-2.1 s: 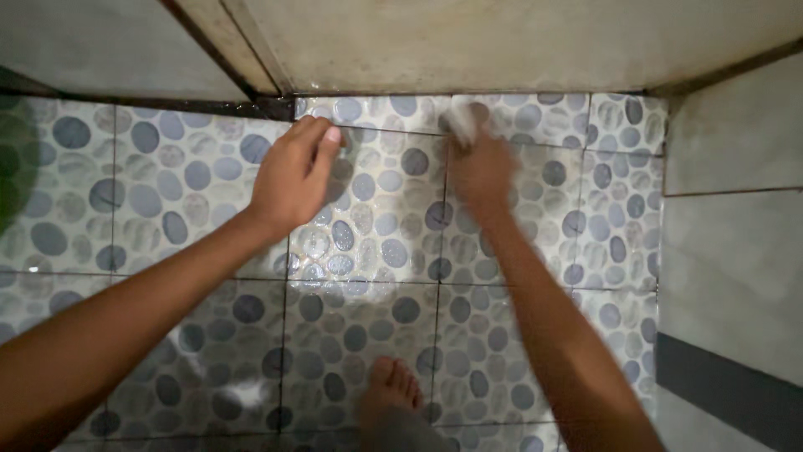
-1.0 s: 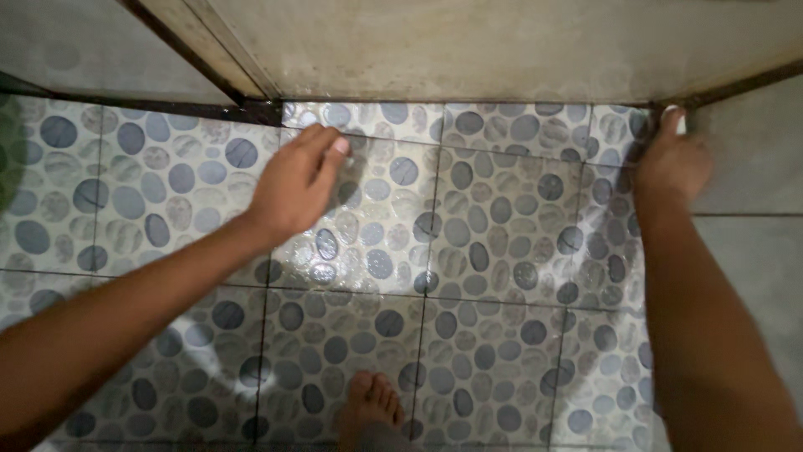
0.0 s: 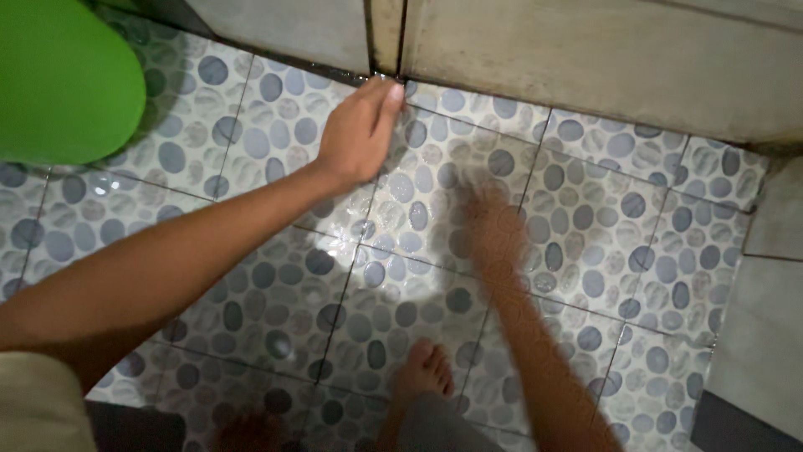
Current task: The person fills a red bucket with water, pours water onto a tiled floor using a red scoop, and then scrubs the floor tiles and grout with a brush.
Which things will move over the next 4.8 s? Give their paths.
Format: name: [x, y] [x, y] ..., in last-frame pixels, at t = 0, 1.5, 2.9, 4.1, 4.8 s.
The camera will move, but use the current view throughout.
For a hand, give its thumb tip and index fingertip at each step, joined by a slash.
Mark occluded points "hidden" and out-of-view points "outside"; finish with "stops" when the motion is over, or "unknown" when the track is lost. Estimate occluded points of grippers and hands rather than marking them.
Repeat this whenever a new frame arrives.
black and white scrub brush: [474, 191] [627, 272] outside outside outside
left hand: [394, 93]/[394, 112] [536, 183]/[522, 189] unknown
right hand: [462, 204]/[477, 194] [646, 284]/[676, 265] outside outside outside

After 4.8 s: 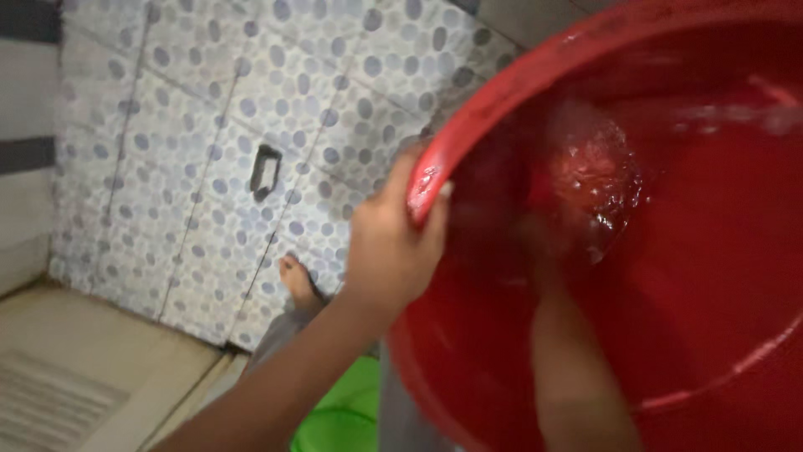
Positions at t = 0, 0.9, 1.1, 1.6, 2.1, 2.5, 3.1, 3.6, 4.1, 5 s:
red plastic water scoop: [580, 178] [287, 330] [156, 339] [24, 361] [174, 300] [41, 283] [71, 180] [189, 125] [618, 243] [530, 224]
left hand: [444, 190]/[428, 144] [147, 378]/[180, 371] [112, 424]/[153, 411] [123, 430]/[152, 418] [73, 448]/[111, 431] [88, 432]/[121, 415] [81, 419]/[117, 401] [121, 333]/[170, 320] [433, 241]/[375, 151] [417, 218]/[400, 127]
right hand: [530, 192]/[528, 195] [290, 402]/[356, 420] [170, 373]/[222, 358] [47, 379]/[80, 389] [192, 318]/[200, 326] [79, 304]/[94, 317] [128, 264]/[131, 225] [223, 273]/[248, 238] [558, 293]/[576, 292] [529, 290]/[524, 287]

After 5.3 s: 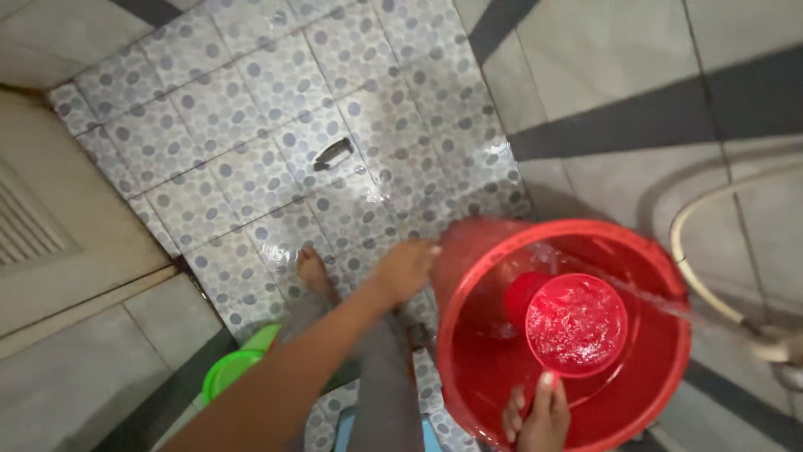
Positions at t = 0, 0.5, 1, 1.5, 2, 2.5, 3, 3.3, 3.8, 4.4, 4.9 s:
red plastic water scoop: [571, 323] [397, 219] [396, 221] [450, 162] [443, 194] [326, 118] [138, 135] [182, 88] [321, 152] [409, 115] [644, 294]
left hand: [434, 251]/[434, 241] [291, 206]/[300, 216] [269, 215]/[279, 220] [251, 215]/[262, 218] [241, 219]/[247, 215] [204, 234]/[212, 233] [131, 277]/[150, 274] [148, 261]/[164, 257] [152, 238]/[167, 238] [247, 210]/[257, 211] [481, 241]/[473, 220]
right hand: [547, 369]/[530, 366] [397, 280]/[385, 292] [397, 219]/[397, 228] [451, 184]/[445, 197] [442, 188]/[442, 192] [337, 159]/[337, 168] [150, 174]/[156, 181] [212, 105]/[213, 117] [298, 177]/[305, 169] [368, 176]/[394, 155] [557, 312]/[581, 316]

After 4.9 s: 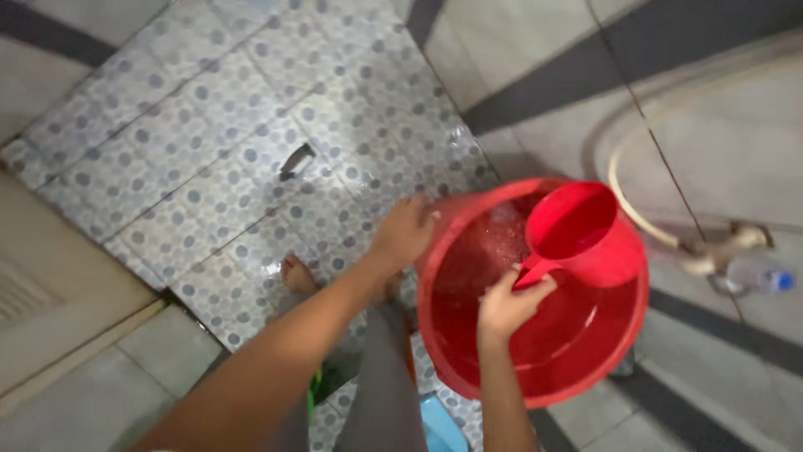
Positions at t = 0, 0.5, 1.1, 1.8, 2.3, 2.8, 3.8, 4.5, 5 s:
red plastic water scoop: [583, 234] [498, 263] [487, 240] [300, 222] [64, 287] [113, 159] [167, 140] [151, 151] [275, 193]
left hand: [435, 215]/[425, 197] [461, 230]/[492, 193] [469, 226]/[488, 188] [134, 257]/[153, 256] outside/[1, 356] [14, 299]/[34, 296] [48, 273]/[59, 270] [39, 269]/[50, 267] [98, 271]/[110, 271]
right hand: [513, 265]/[535, 265] [468, 289]/[475, 286] [476, 280]/[471, 280] [324, 280]/[323, 280] [80, 272]/[92, 286] [129, 181]/[144, 204] [174, 166]/[179, 180] [152, 154]/[154, 158] [275, 197]/[274, 201]

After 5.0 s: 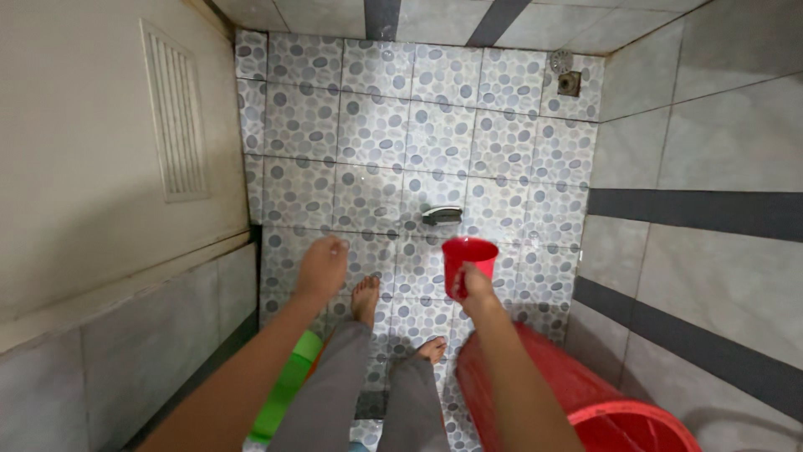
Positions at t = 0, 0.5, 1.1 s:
red plastic water scoop: [468, 264] [623, 202] [619, 356]
left hand: [344, 244]/[342, 245] [359, 243]/[360, 244] [386, 297]/[384, 296]
right hand: [464, 265]/[463, 269] [547, 234]/[585, 230] [545, 369]/[578, 371]

